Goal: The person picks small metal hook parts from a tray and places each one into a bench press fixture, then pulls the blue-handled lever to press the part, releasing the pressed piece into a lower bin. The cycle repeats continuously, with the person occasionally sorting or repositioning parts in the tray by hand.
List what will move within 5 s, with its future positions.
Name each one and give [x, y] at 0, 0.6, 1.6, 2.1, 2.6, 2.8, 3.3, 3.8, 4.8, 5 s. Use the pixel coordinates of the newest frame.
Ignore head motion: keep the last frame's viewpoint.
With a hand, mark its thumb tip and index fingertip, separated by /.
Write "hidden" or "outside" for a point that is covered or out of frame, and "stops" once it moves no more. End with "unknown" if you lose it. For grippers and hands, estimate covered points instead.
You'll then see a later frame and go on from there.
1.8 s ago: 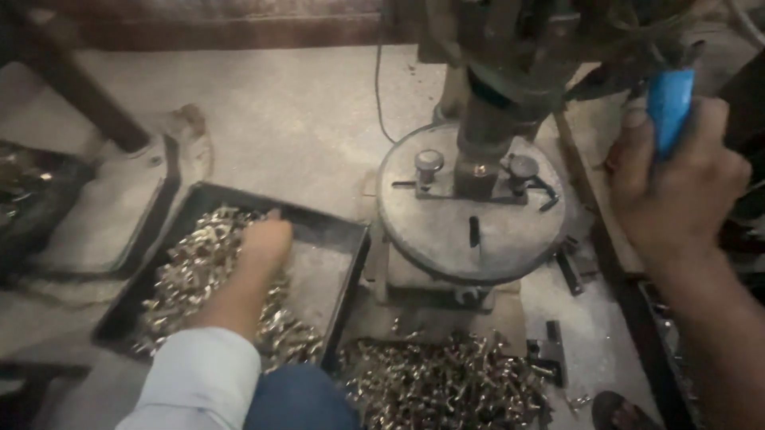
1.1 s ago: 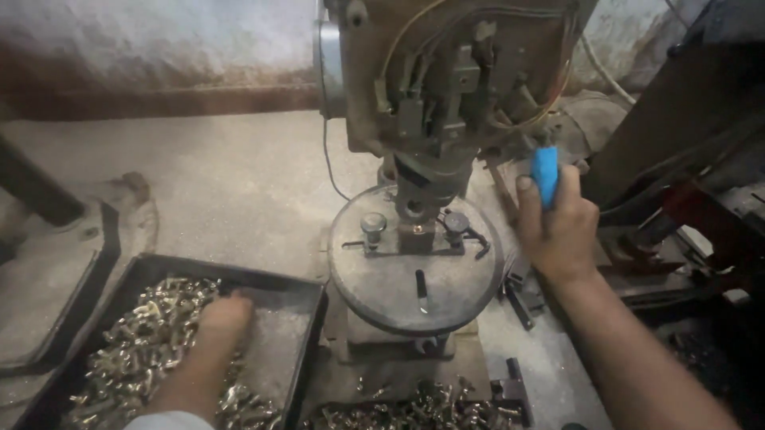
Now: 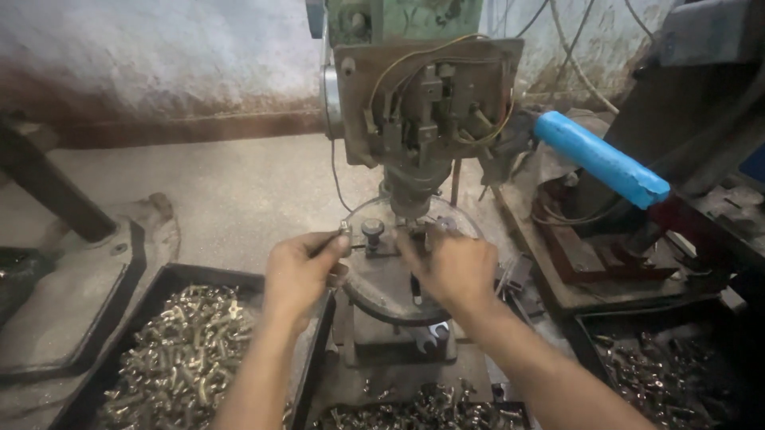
blue-handled press lever: [601, 160] [601, 160] [528, 188] [530, 184] [598, 158] stops
small metal hook part: [417, 227] [430, 307] hidden hidden hidden hidden hidden hidden hidden hidden
small metal hook part: [343, 231] [379, 242] [410, 232] [410, 232] [410, 232] [418, 237] [414, 269] [432, 291] [426, 236] [433, 234]
small metal hook part: hidden hidden hidden hidden hidden hidden hidden [244, 331] [408, 262] [404, 236]
left hand: [345, 244]/[347, 239] [375, 261]/[373, 254] [257, 303]/[240, 294] unknown
right hand: [394, 249]/[433, 255] [443, 296]/[443, 291] [511, 191]/[530, 196] [505, 189]/[524, 192] [422, 253]/[431, 243] [393, 254]/[429, 247] [426, 268]/[432, 266] [460, 295]/[440, 286] [443, 246]/[435, 249] [448, 249]/[445, 243]

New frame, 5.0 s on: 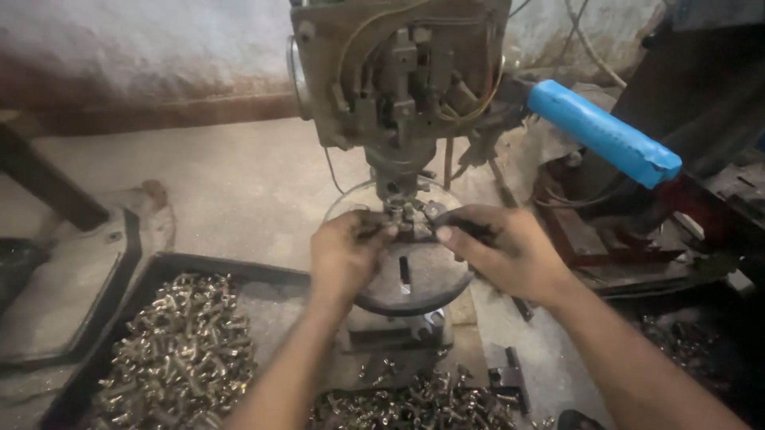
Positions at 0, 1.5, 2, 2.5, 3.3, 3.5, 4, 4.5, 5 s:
blue-handled press lever: [604, 134] [510, 167] [507, 164] [505, 161] [504, 166] [521, 159] [613, 121] stops
small metal hook part: hidden hidden hidden [203, 283] [330, 130] [344, 125] [271, 203] [316, 229] [342, 227]
right hand: [443, 236]/[440, 229] [494, 169]/[521, 169] [490, 163]/[513, 169] [489, 159]/[511, 163] [484, 168]/[510, 170] [492, 162]/[520, 167] [557, 169]/[495, 226] [384, 233]/[427, 230] [405, 257]/[428, 251]

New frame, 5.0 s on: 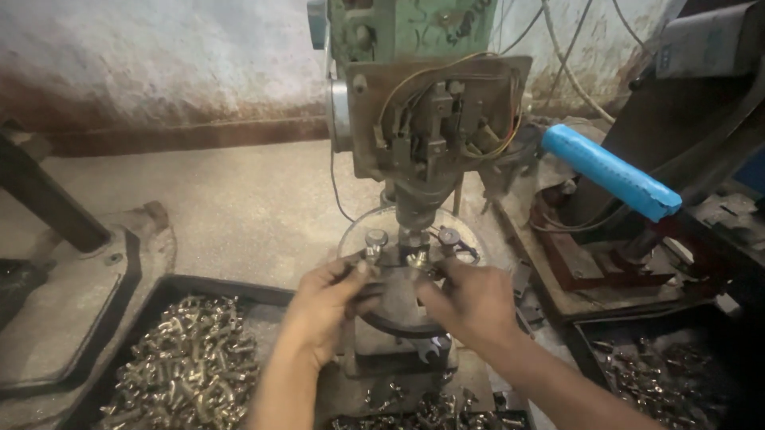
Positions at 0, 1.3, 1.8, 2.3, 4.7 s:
blue-handled press lever: [611, 172] [541, 193] [523, 201] [631, 131] [507, 216]
small metal hook part: [371, 256] [427, 238] [427, 238] [427, 238] hidden
left hand: [367, 267]/[374, 271] [292, 278]/[276, 274] unknown
right hand: [418, 283]/[439, 278] [516, 197]/[541, 199] [510, 195]/[530, 190] [433, 249]/[447, 243] [529, 214]/[534, 203]

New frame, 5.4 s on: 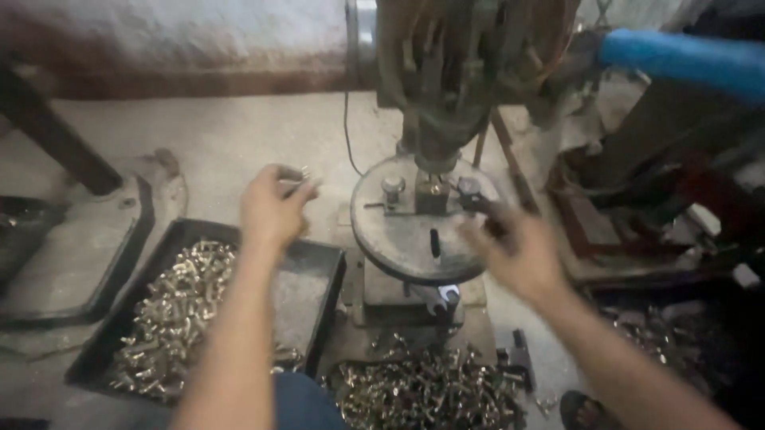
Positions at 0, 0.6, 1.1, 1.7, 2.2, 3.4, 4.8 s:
blue-handled press lever: [687, 60] [687, 60] [687, 60] [564, 121] [563, 140] [682, 117] [682, 117]
small metal hook part: [435, 188] [446, 231] hidden hidden hidden hidden hidden
small metal hook part: [301, 178] [407, 196] [433, 186] [438, 188] [438, 188] [464, 261] [468, 269]
small metal hook part: hidden hidden hidden hidden hidden [412, 198] [386, 204]
left hand: [316, 189]/[300, 181] [399, 216]/[396, 207] [441, 186]/[404, 183] [288, 281]/[279, 271] [277, 346]/[266, 337] [406, 217]/[400, 210] [382, 209]/[380, 204]
right hand: [461, 230]/[479, 214] [451, 248]/[478, 245] [515, 268]/[536, 239] [541, 139]/[561, 117] [547, 133]/[573, 128] [480, 266]/[476, 253] [498, 287]/[470, 279]

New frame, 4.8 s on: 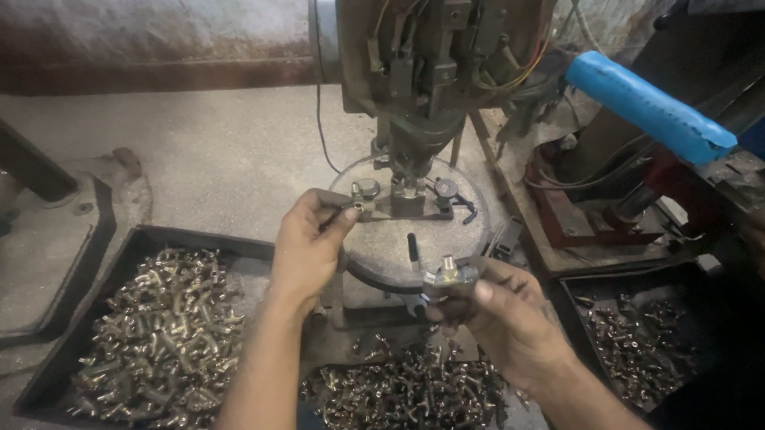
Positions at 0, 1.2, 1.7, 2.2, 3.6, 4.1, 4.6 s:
blue-handled press lever: [650, 106] [650, 106] [650, 106] [592, 111] [663, 95] [663, 95] [592, 89]
small metal hook part: [447, 276] [479, 364] hidden hidden hidden hidden hidden
small metal hook part: [357, 207] [413, 210] [404, 189] [442, 187] [425, 193] hidden hidden
small metal hook part: hidden hidden hidden hidden [377, 197] [410, 180] [416, 180]
left hand: [353, 212]/[351, 206] [402, 233]/[398, 221] [391, 190]/[358, 193] [242, 266]/[236, 264] [373, 218]/[362, 211] [417, 193]/[391, 197] [268, 203]/[247, 204]
right hand: [478, 291]/[449, 282] [484, 369]/[451, 315] [546, 317]/[524, 272] [543, 142]/[559, 118] [408, 219]/[445, 219] [575, 160]/[593, 124] [555, 95]/[559, 111]

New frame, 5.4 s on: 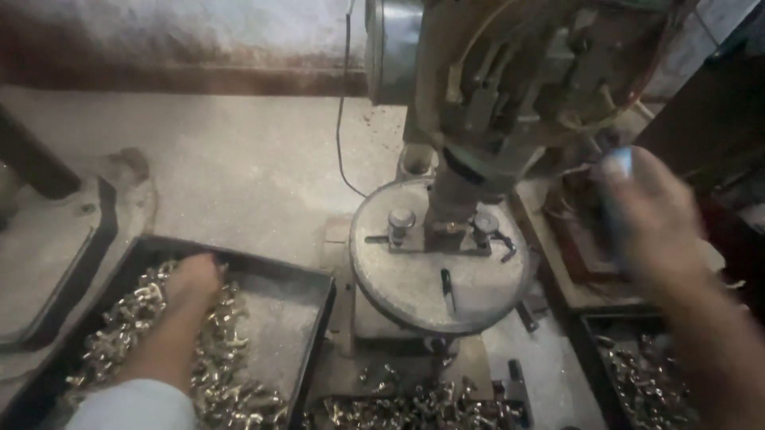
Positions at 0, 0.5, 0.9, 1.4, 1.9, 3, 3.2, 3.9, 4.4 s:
blue-handled press lever: [619, 185] outside outside outside [612, 165] [746, 157] [746, 157] [746, 157] [637, 142]
small metal hook part: [449, 228] [453, 222] [456, 289] [461, 276] [461, 276] hidden hidden hidden hidden
small metal hook part: hidden [262, 192] [428, 223] [442, 223] [456, 213] [451, 206] [450, 224] hidden hidden
small metal hook part: hidden hidden hidden hidden hidden [309, 195] [338, 202] [446, 218] [451, 219]
left hand: [222, 271]/[212, 267] [258, 191]/[264, 182] [423, 252]/[424, 237] [448, 236]/[403, 222] [227, 271]/[215, 263] [314, 208]/[302, 195] [338, 215]/[324, 205] [452, 240]/[432, 231] [316, 234]/[297, 228]
right hand: [626, 163]/[610, 171] [430, 239]/[465, 234] [478, 290]/[511, 279] [724, 163]/outside [592, 168]/[588, 160] [429, 231]/[469, 235] [439, 259]/[481, 260] [604, 319]/[609, 280] [621, 160]/[644, 132]

